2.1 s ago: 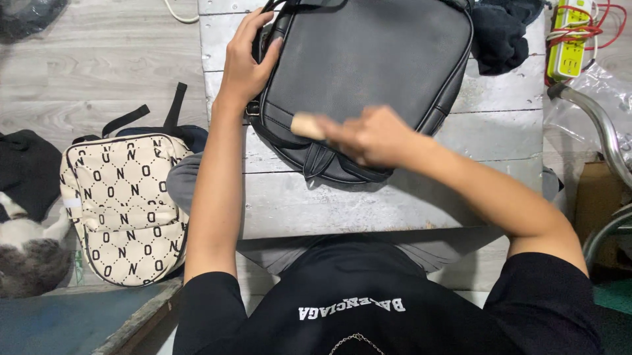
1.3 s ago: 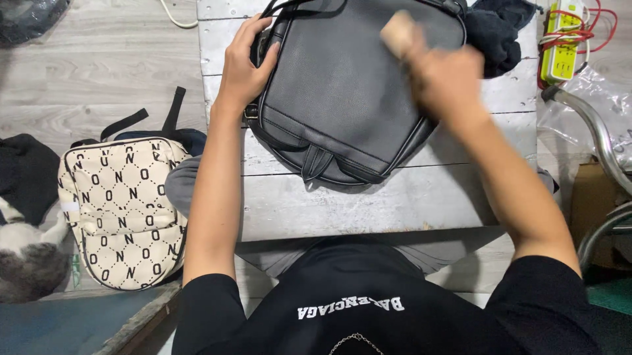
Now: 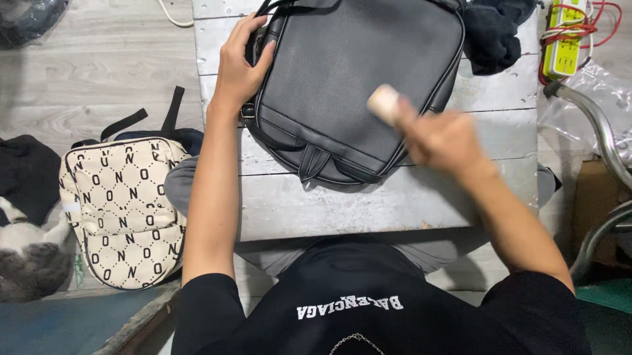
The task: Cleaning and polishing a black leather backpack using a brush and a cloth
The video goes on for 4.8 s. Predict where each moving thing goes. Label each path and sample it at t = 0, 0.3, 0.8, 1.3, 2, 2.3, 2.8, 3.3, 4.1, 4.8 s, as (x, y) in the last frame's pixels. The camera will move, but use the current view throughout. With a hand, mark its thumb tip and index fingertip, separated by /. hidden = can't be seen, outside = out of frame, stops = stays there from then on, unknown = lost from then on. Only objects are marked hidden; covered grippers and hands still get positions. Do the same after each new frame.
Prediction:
wooden brush: (401, 116) (451, 61) (409, 114) (359, 124) (330, 16) (309, 26) (302, 74) (324, 142) (390, 133) (349, 111)
left hand: (272, 42)/(267, 21) (273, 43)/(268, 20) (272, 42)/(268, 20) (272, 44)/(267, 21) (258, 42)/(269, 24) (255, 44)/(270, 24) (254, 40)/(266, 20) (282, 51)/(267, 20) (277, 46)/(267, 18) (276, 46)/(268, 21)
right hand: (415, 128)/(403, 103) (450, 90)/(440, 60) (423, 127)/(411, 102) (380, 119)/(361, 100) (338, 19)/(337, 2) (324, 32)/(319, 9) (310, 96)/(299, 72) (344, 144)/(327, 123) (404, 144)/(391, 120) (370, 113)/(355, 87)

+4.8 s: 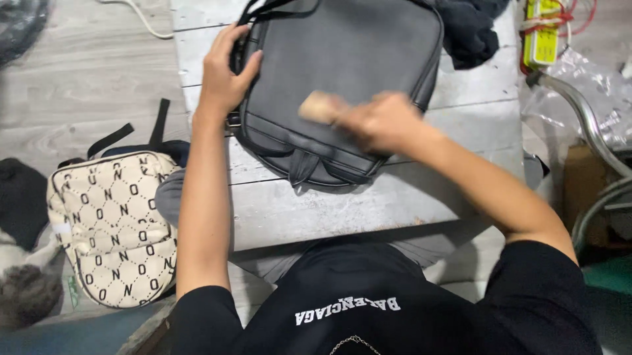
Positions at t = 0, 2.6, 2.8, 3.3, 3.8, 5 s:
wooden brush: (334, 114) (464, 116) stops
dark cloth: (472, 30) (401, 26) (352, 103) (366, 43) hidden (274, 123)
right hand: (356, 114)/(340, 90) (402, 35)/(412, 4) (344, 124)/(348, 101) (374, 73)/(372, 48) unknown

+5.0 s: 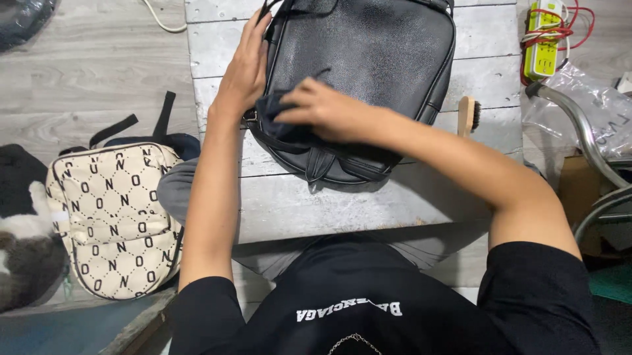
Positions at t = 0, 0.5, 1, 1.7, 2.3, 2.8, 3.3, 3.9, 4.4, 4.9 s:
dark cloth: (284, 116) (312, 125) (348, 142) (300, 111) (327, 27) (337, 31) (382, 38) (379, 102) (424, 70) (433, 26)
left hand: (264, 45)/(270, 15) (262, 48)/(272, 17) (284, 52)/(272, 19) (273, 44)/(274, 20) (262, 50)/(274, 20) (261, 51)/(272, 19) (285, 50)/(272, 18) stops
right hand: (305, 111)/(278, 111) (340, 133)/(297, 133) (363, 150)/(341, 150) (297, 110)/(285, 109) (333, 50)/(308, 45) (347, 51)/(318, 44) (391, 64)/(365, 46) (402, 120)/(371, 103) (431, 99)/(417, 71) (428, 44)/(428, 19)

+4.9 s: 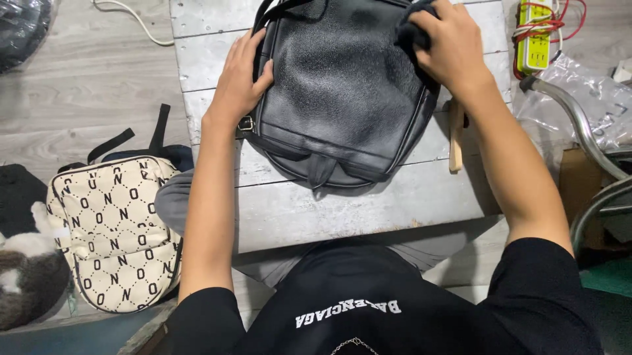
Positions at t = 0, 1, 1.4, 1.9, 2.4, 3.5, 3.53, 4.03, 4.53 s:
wooden brush: (456, 136) (456, 136) (456, 136) (458, 121) (366, 68) (307, 78) (316, 55) (305, 17) (303, 26)
dark cloth: (415, 30) (477, 1) (466, 29) stops
left hand: (271, 62)/(265, 32) (269, 60)/(262, 31) (268, 59)/(264, 31) (273, 60)/(265, 30) (366, 183)/(371, 146) (366, 181)/(392, 173) stops
right hand: (415, 45)/(412, 20) outside (460, 35)/outside (450, 139)/(463, 150) (380, 84)/(378, 77) (321, 80)/(303, 66) (328, 62)/(312, 41) (314, 31)/(312, 16) (314, 54)/(303, 37)

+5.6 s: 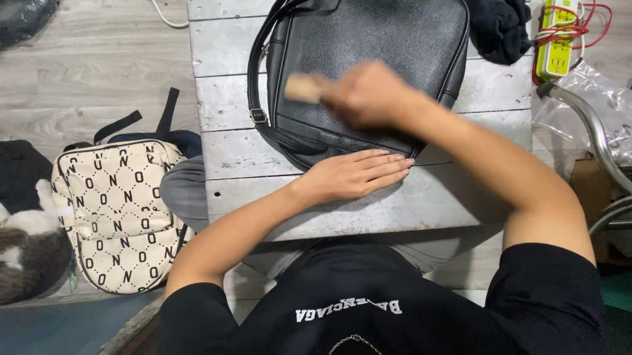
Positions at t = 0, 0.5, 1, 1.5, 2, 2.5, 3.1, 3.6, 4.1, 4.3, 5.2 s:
wooden brush: (321, 93) (334, 106) (357, 85) (386, 81) (445, 59) (420, 127) (445, 75) (432, 38) (365, 73) (402, 7) (365, 36)
right hand: (339, 101)/(323, 83) (353, 109)/(331, 93) (374, 94)/(356, 73) (397, 91)/(387, 77) (444, 84)/(433, 62) (434, 137)/(426, 124) (450, 91)/(439, 68) (427, 54)/(425, 32) (379, 75)/(363, 56) (405, 29)/(403, 1) (373, 46)/(369, 12)

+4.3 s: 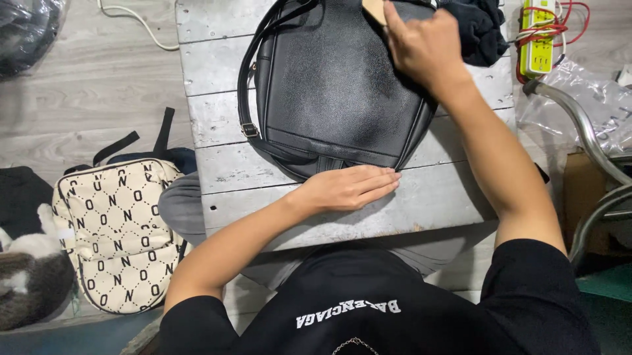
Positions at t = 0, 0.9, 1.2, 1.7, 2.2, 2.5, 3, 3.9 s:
wooden brush: (381, 18) (348, 46) (341, 19) (315, 26) (313, 35) (320, 42) (395, 92) (405, 80)
left hand: (373, 189)/(396, 183) (374, 190)/(396, 183) (375, 190)/(397, 184) (375, 190)/(396, 183) (375, 190)/(397, 183) (375, 190)/(398, 183) (380, 184)/(394, 175) (318, 172)/(335, 158)
right hand: (386, 39)/(381, 13) (356, 55)/(350, 24) (343, 30)/(340, 4) (315, 41)/(311, 16) (321, 40)/(318, 12) (328, 54)/(323, 24) (400, 101)/(396, 87) (408, 91)/(404, 72)

